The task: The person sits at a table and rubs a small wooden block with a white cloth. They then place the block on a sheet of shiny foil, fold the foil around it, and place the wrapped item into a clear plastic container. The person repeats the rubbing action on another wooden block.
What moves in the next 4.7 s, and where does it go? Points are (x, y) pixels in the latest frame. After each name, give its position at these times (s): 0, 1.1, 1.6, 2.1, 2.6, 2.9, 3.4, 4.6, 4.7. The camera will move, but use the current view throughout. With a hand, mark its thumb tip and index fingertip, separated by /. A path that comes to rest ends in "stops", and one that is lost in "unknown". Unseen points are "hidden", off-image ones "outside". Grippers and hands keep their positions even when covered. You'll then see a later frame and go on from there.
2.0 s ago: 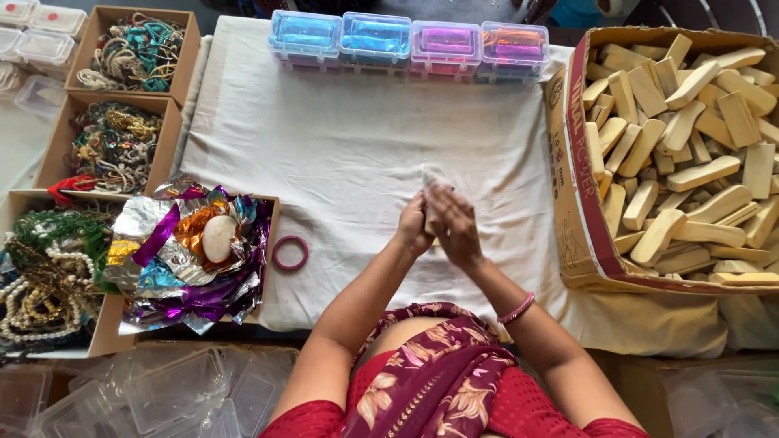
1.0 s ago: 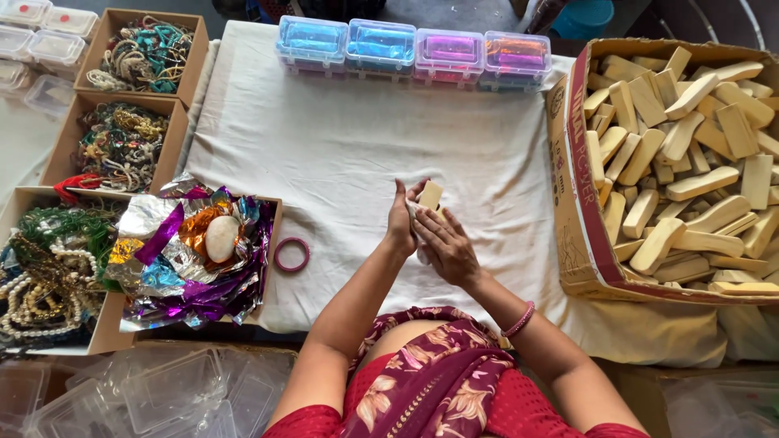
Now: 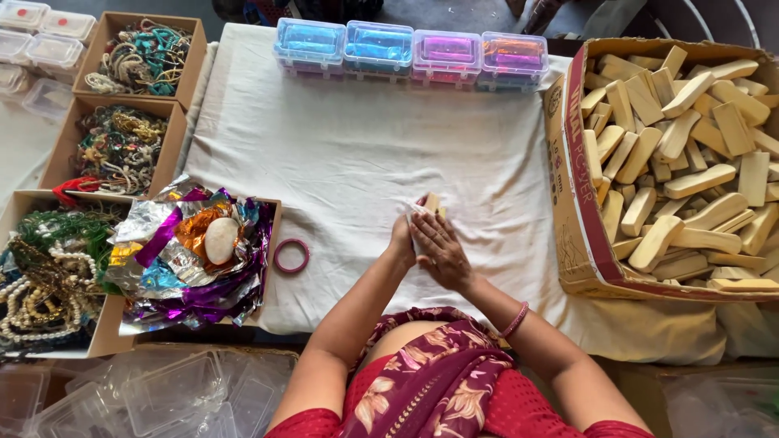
white cloth: (415, 213) (410, 205) (440, 215) (441, 184) (433, 219) (453, 222) (429, 221) (444, 179) (446, 195)
small wooden block: (432, 206) (426, 197) (424, 222) (427, 222) (411, 215) (436, 223) (436, 205) (437, 229) (440, 224)
small wooden block: (433, 235) (433, 235) (433, 235) (433, 235) (433, 235) (445, 218) (449, 195) (442, 245) (443, 241)
left hand: (417, 203)/(432, 195) (406, 195)/(423, 186) (406, 193)/(431, 193) (424, 201)/(437, 199) (403, 194)/(417, 196) (439, 219)/(430, 207) (425, 210)/(439, 206) (433, 205)/(447, 199) (436, 211)/(447, 200)
right hand: (423, 242)/(424, 210) (420, 230)/(417, 209) (435, 214)/(436, 190) (438, 221)/(436, 205) (447, 217)/(436, 207) (460, 228)/(457, 217) (431, 234)/(430, 218) (439, 208)/(450, 180) (451, 199)/(454, 184)

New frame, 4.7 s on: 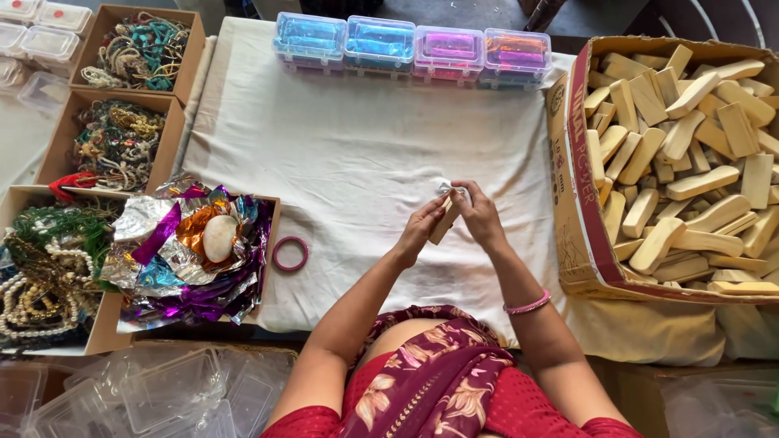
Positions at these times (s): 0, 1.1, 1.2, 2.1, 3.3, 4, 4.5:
white cloth: (448, 190) (425, 206) (424, 192) (449, 175) (464, 190) (421, 216) (445, 215)
small wooden block: (442, 219) (422, 196) (426, 225) (437, 224) (449, 216) (439, 200) (435, 202)
small wooden block: (447, 223) (432, 191) (433, 194) (441, 230) (486, 213) (464, 191) (448, 192)
left hand: (438, 206)/(448, 196) (415, 197)/(420, 193) (419, 199)/(433, 193) (430, 206)/(444, 190) (445, 205)/(458, 198) (414, 193)/(440, 189) (431, 202)/(429, 186)
right hand: (452, 193)/(456, 179) (434, 223)/(431, 212) (430, 224)/(427, 204) (445, 224)/(440, 191) (462, 205)/(468, 187) (426, 248)/(429, 212) (438, 225)/(449, 201)

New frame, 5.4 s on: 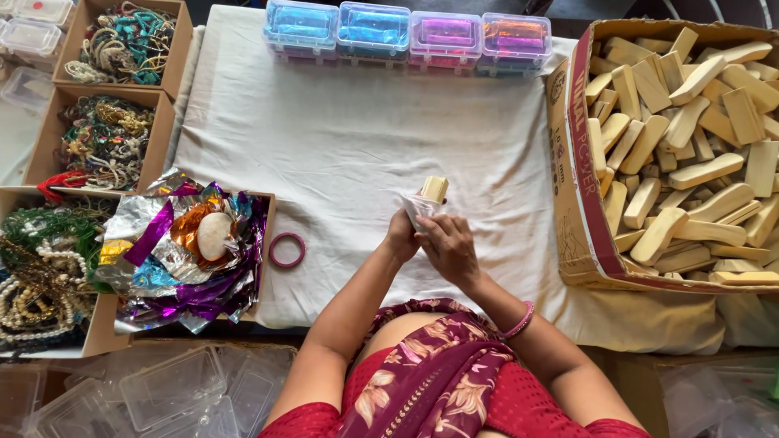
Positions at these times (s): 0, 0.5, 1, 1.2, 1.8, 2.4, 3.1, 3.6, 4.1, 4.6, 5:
white cloth: (416, 209) (413, 224) (428, 211) (433, 202) (450, 174) (458, 184) (437, 207) (416, 219) (426, 217) (453, 230) (441, 238)
small wooden block: (430, 190) (434, 193) (449, 190) (438, 217) (443, 212) (443, 220) (421, 235) (436, 221) (418, 245) (443, 233) (419, 226)
small wooden block: (439, 191) (439, 195) (453, 196) (438, 229) (446, 214) (431, 215) (416, 223) (435, 198) (436, 206) (438, 215) (419, 206)
left hand: (416, 197)/(436, 194) (419, 197)/(438, 192) (427, 199)/(445, 195) (434, 201)/(449, 194) (441, 205)/(450, 196) (435, 211)/(445, 204) (417, 222)/(428, 226) (417, 224)/(425, 227) (416, 230)/(427, 228) (441, 242)/(441, 228) (410, 210)/(402, 209)
right hand: (419, 234)/(423, 211) (423, 231)/(422, 214) (427, 220)/(432, 191) (446, 201)/(459, 171) (461, 181)/(449, 175) (463, 194)/(448, 191) (418, 240)/(424, 206) (410, 251)/(418, 216) (416, 252)/(423, 216) (452, 213)/(453, 203) (443, 220)/(440, 222)

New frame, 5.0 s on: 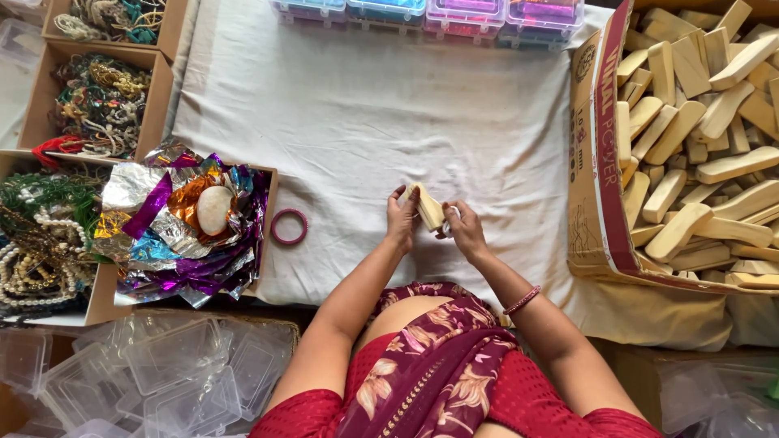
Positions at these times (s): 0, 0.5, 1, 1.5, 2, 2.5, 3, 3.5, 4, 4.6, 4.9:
white cloth: (449, 220) (443, 188) (413, 216) (437, 189) (433, 193) (462, 189) (431, 195) (421, 196) (447, 181) (435, 189) (471, 175)
small wooden block: (427, 207) (428, 221) (437, 202) (426, 205) (422, 211) (432, 191) (441, 175) (447, 182) (433, 198) (439, 208) (449, 195)
small wooden block: (435, 209) (440, 206) (445, 204) (431, 211) (427, 216) (437, 203) (437, 169) stops
left hand: (419, 191)/(410, 188) (427, 200)/(441, 194) (417, 202)/(432, 202) (418, 194)/(430, 192) (414, 198)/(430, 199) (422, 185)/(431, 192) (423, 187)/(435, 194) (426, 190)/(443, 194) (424, 191)/(434, 191) (427, 193)/(434, 197) (432, 197)/(425, 187)
right hand: (452, 202)/(448, 203) (429, 215)/(437, 182) (427, 221)/(421, 199) (438, 202)/(431, 192) (429, 218)/(423, 197) (468, 195)/(462, 181) (432, 211)/(432, 186) (421, 233)/(426, 189) (438, 204)/(444, 176) (438, 216)/(441, 198) (465, 194)/(467, 182)

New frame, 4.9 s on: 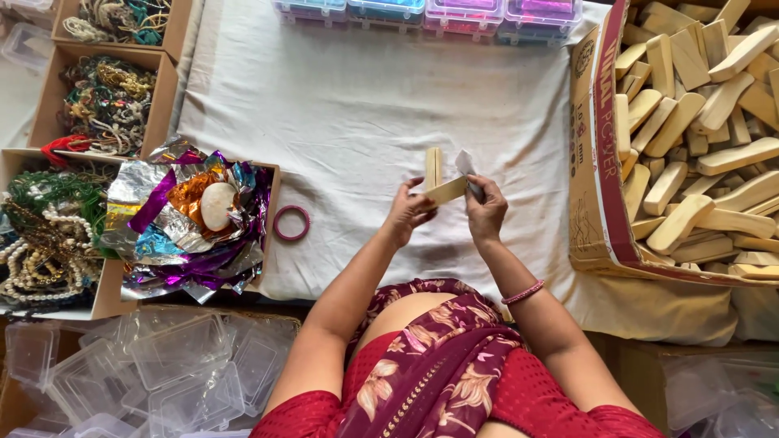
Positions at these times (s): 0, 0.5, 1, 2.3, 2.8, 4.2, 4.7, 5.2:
white cloth: (467, 170) (454, 173) (424, 195) (436, 171) (435, 194) (485, 211) stops
small wooden block: (446, 191) (434, 203) (440, 183) (415, 198) (414, 194) (410, 200) (411, 202) (407, 213)
small wooden block: (433, 167) (433, 167) (433, 167) hidden (423, 188) (421, 200) (424, 201) (418, 211)
left hand: (429, 193)/(422, 183) (401, 175)/(442, 182) (389, 176)/(437, 173) (408, 189)/(408, 179) (410, 179)/(417, 178) (400, 177)/(424, 189) (402, 179)/(424, 190) (398, 191)/(416, 203)
right hand: (461, 189)/(463, 177) (433, 217)/(438, 188) (417, 235)/(420, 197) (433, 194)/(434, 171) (432, 194)/(434, 186) (716, 142)/(721, 142) (641, 98)/(666, 73) (616, 115)/(634, 83)

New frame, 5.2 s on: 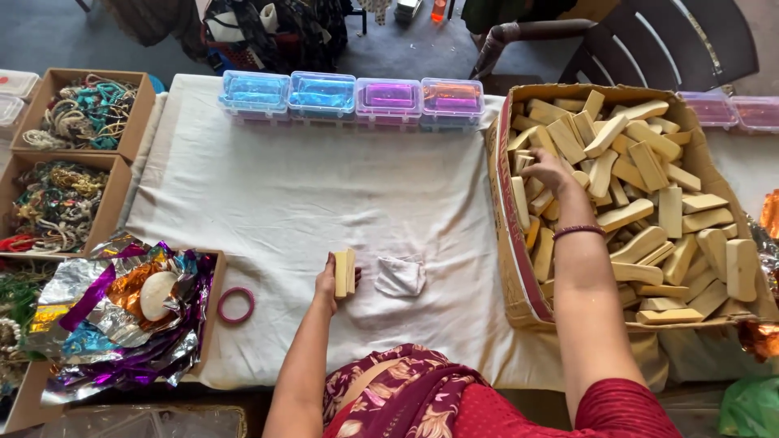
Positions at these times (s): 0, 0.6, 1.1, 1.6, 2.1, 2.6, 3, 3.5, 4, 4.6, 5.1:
white cloth: (399, 276) (399, 276) (399, 276) (363, 262) (382, 236) (389, 242) (387, 237) (403, 241) (381, 231) (400, 243) (412, 251)
small wooden block: (341, 273) (351, 275) (359, 272) (361, 254) (379, 268) (387, 270) (380, 261) (392, 265) (377, 277) (394, 254) (399, 283)
small wooden block: (351, 270) (361, 273) (368, 271) (368, 251) (385, 273) (394, 275) (386, 268) (398, 271) (383, 281) (402, 255) (405, 285)
pair of wooden blocks: (526, 162) (536, 177) (456, 241) (456, 250) stops
left hand: (329, 251)/(350, 262) (341, 254)/(363, 263) (351, 250)/(371, 261) (350, 244)/(369, 241) (376, 254)/(387, 242) (380, 254)/(398, 254) (373, 248)/(390, 249) (385, 255)/(397, 260) (372, 251)/(386, 245) (397, 257)/(393, 236) (399, 269)/(403, 257)
right hand: (519, 175)/(532, 148) (520, 188)/(543, 165) (455, 249)/(476, 225) (373, 272)/(368, 257) (378, 250)/(383, 224) (387, 260)/(391, 230) (388, 250)/(389, 228) (402, 238)/(400, 236) (366, 271)/(375, 234) (409, 255)/(400, 247) (427, 245)/(425, 231)

